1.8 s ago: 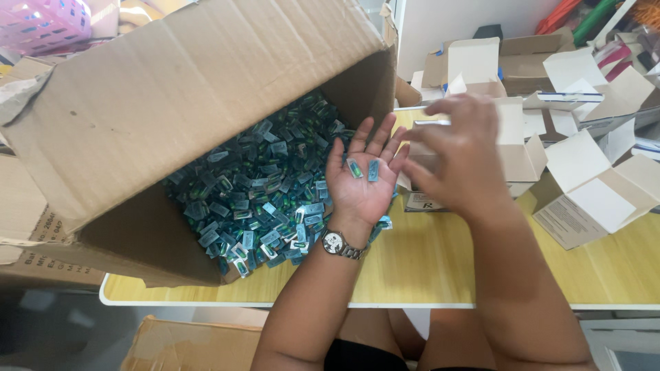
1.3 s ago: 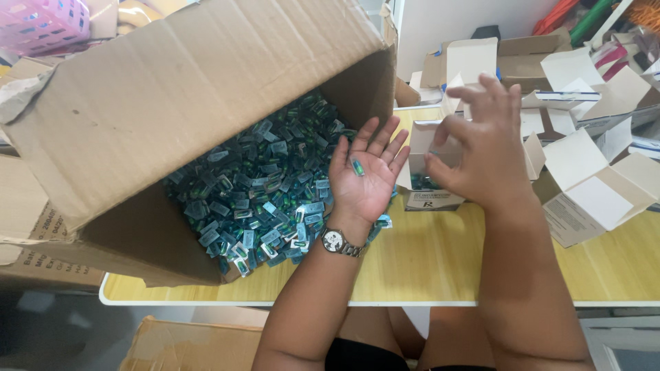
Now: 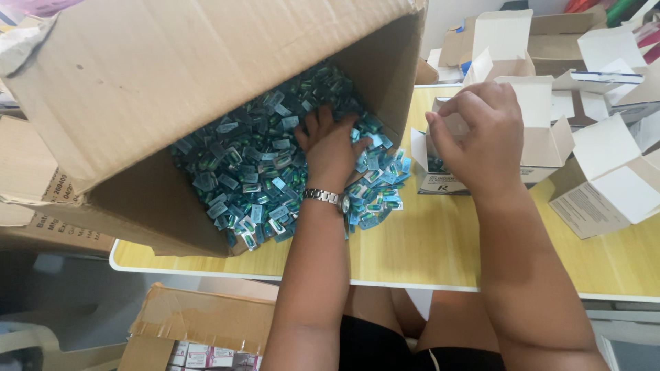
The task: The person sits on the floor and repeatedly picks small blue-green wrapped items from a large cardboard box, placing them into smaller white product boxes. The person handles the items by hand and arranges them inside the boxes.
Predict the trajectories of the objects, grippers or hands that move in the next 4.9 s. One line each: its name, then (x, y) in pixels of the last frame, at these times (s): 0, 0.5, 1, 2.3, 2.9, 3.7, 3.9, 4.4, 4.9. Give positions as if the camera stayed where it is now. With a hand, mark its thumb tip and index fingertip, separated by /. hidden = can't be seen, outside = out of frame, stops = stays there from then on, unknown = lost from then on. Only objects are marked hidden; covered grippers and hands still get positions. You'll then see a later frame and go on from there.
handful of blue-green blister capsules: hidden (304, 103) (368, 132) (390, 131) (407, 140) (404, 145) (401, 145) (399, 141) (397, 139)
left hand: (368, 143)/(356, 120) (314, 96)/(308, 90) (362, 109)/(371, 114) (379, 114)/(389, 113) (408, 118)/(426, 115) (405, 115)/(431, 108) (404, 118)/(428, 114) (390, 112)/(417, 115) (390, 113)/(413, 116)
right hand: (432, 116)/(448, 122) (429, 117)/(440, 122) (380, 173)/(391, 150) (453, 136)/(468, 127) (419, 140)/(427, 129) (412, 143)/(420, 126) (411, 149)/(418, 132) (412, 152)/(415, 135) (418, 156)/(416, 140)

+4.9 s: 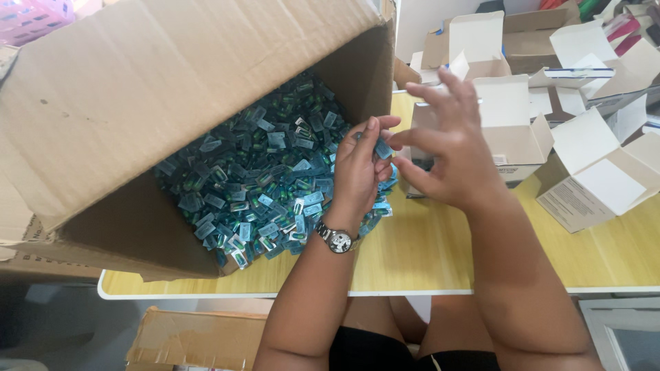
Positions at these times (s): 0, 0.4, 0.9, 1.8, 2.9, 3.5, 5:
handful of blue-green blister capsules: (379, 146) (361, 137) (383, 141) hidden hidden hidden hidden
handful of blue-green blister capsules: hidden hidden hidden hidden hidden (291, 114) (389, 165)
left hand: (370, 121)/(394, 123) (371, 120)/(397, 123) (388, 127)/(410, 115) (434, 166)/(426, 149) (347, 145)/(339, 126) (292, 116)/(295, 113) (384, 139)/(395, 143)
right hand: (400, 162)/(397, 147) (440, 138)/(448, 133) (407, 153)/(409, 126) (489, 110)/(485, 107) (451, 129)/(446, 130) (451, 129)/(446, 126) (393, 155)/(393, 127)

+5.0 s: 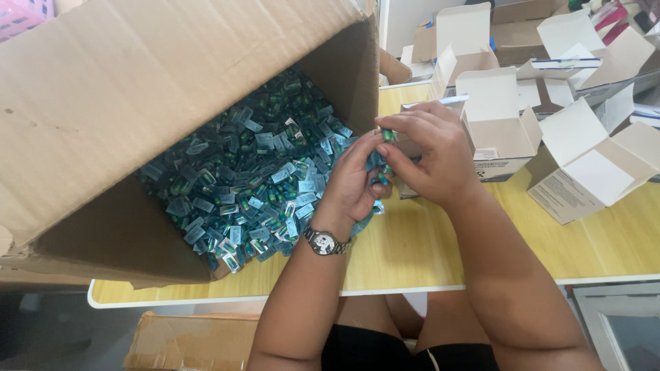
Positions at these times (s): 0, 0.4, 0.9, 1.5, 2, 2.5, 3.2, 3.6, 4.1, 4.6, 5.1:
handful of blue-green blister capsules: (379, 160) (380, 154) (373, 153) (373, 156) (378, 177) (374, 168) (365, 155) (369, 158) (366, 156) (367, 157) (364, 151)
left hand: (374, 134)/(386, 138) (377, 131)/(390, 139) (364, 126)/(379, 132) (365, 129)/(381, 135) (399, 145)/(404, 162) (374, 129)/(383, 139) (360, 128)/(367, 135) (360, 129)/(367, 135) (347, 127)/(360, 133) stops
right hand: (382, 150)/(382, 122) (447, 124)/(445, 127) (403, 163)/(407, 151) (415, 154)/(421, 144) (401, 170)/(401, 143) (426, 151)/(434, 119) (433, 144)/(441, 139) (378, 175)/(378, 154) (383, 172)/(384, 168) (419, 146)/(425, 136) (408, 154)/(412, 143)

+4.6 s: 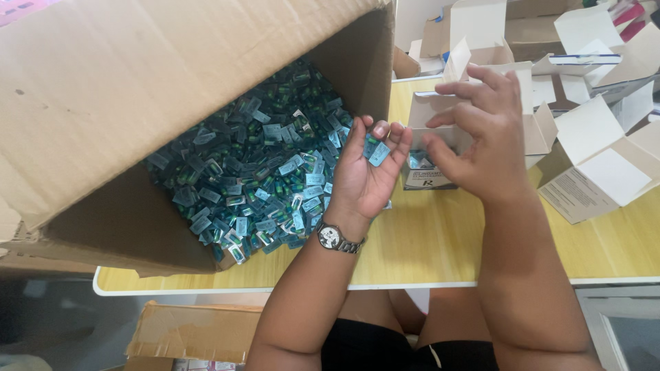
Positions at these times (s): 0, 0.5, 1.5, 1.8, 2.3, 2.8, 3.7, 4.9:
left hand: (355, 119)/(368, 124) (358, 120)/(371, 123) (387, 129)/(395, 101) (393, 132)/(402, 93) (330, 149)/(320, 125) (339, 128)/(330, 110) (364, 144)/(352, 128) (356, 168)/(349, 159)
right hand: (430, 140)/(437, 130) (419, 148)/(423, 137) (427, 145)/(437, 116) (400, 165)/(406, 142) (443, 125)/(453, 115) (435, 129)/(440, 125) (435, 144)/(452, 132) (444, 122)/(450, 125)

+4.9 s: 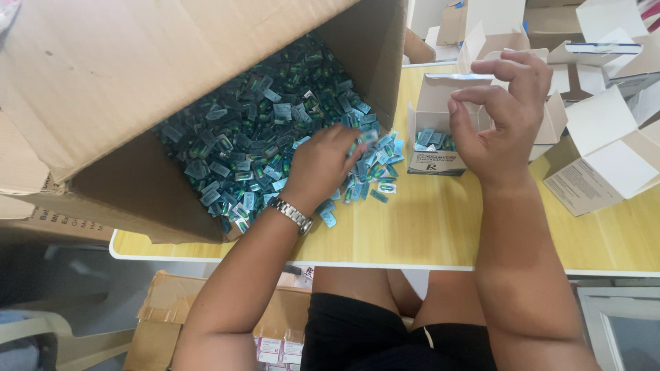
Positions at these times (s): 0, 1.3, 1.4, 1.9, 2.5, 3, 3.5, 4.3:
handful of blue-green blister capsules: (364, 140) (424, 209) (433, 209) (435, 214) (430, 207) (423, 201) (419, 199) (405, 187)
small bunch of blue-green blister capsules: hidden (483, 183) (511, 194) (473, 200) (451, 181) (486, 209) (491, 164) hidden
left hand: (364, 149)/(357, 139) (439, 175)/(455, 195) (446, 170)/(466, 198) (446, 174)/(459, 206) (433, 163)/(454, 205) (433, 183)/(446, 188) (426, 176)/(438, 186) (402, 161)/(411, 167)
right hand: (454, 104)/(460, 106) (488, 180)/(492, 168) (527, 188)/(524, 180) (444, 197)/(437, 187) (458, 174)/(450, 178) (484, 176)/(472, 175) (464, 157)/(468, 155) (413, 225)/(432, 201)

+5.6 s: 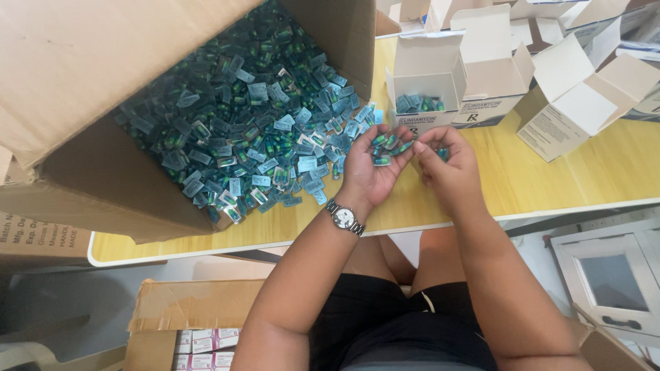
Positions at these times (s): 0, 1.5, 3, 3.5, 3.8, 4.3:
handful of blue-green blister capsules: (387, 148) (389, 150) (389, 154) (388, 153) (389, 155) (396, 161)
small bunch of blue-green blister capsules: (441, 155) (458, 165) hidden hidden hidden hidden
left hand: (374, 128)/(383, 130) (371, 127)/(387, 133) (377, 131)/(394, 137) (377, 127)/(399, 133) (382, 127)/(408, 130) (388, 130)/(412, 128)
right hand: (421, 145)/(424, 137) (480, 130)/(462, 131) (395, 165)/(406, 142) (414, 109)/(425, 105) (390, 88)/(398, 80) (416, 157)/(389, 142)

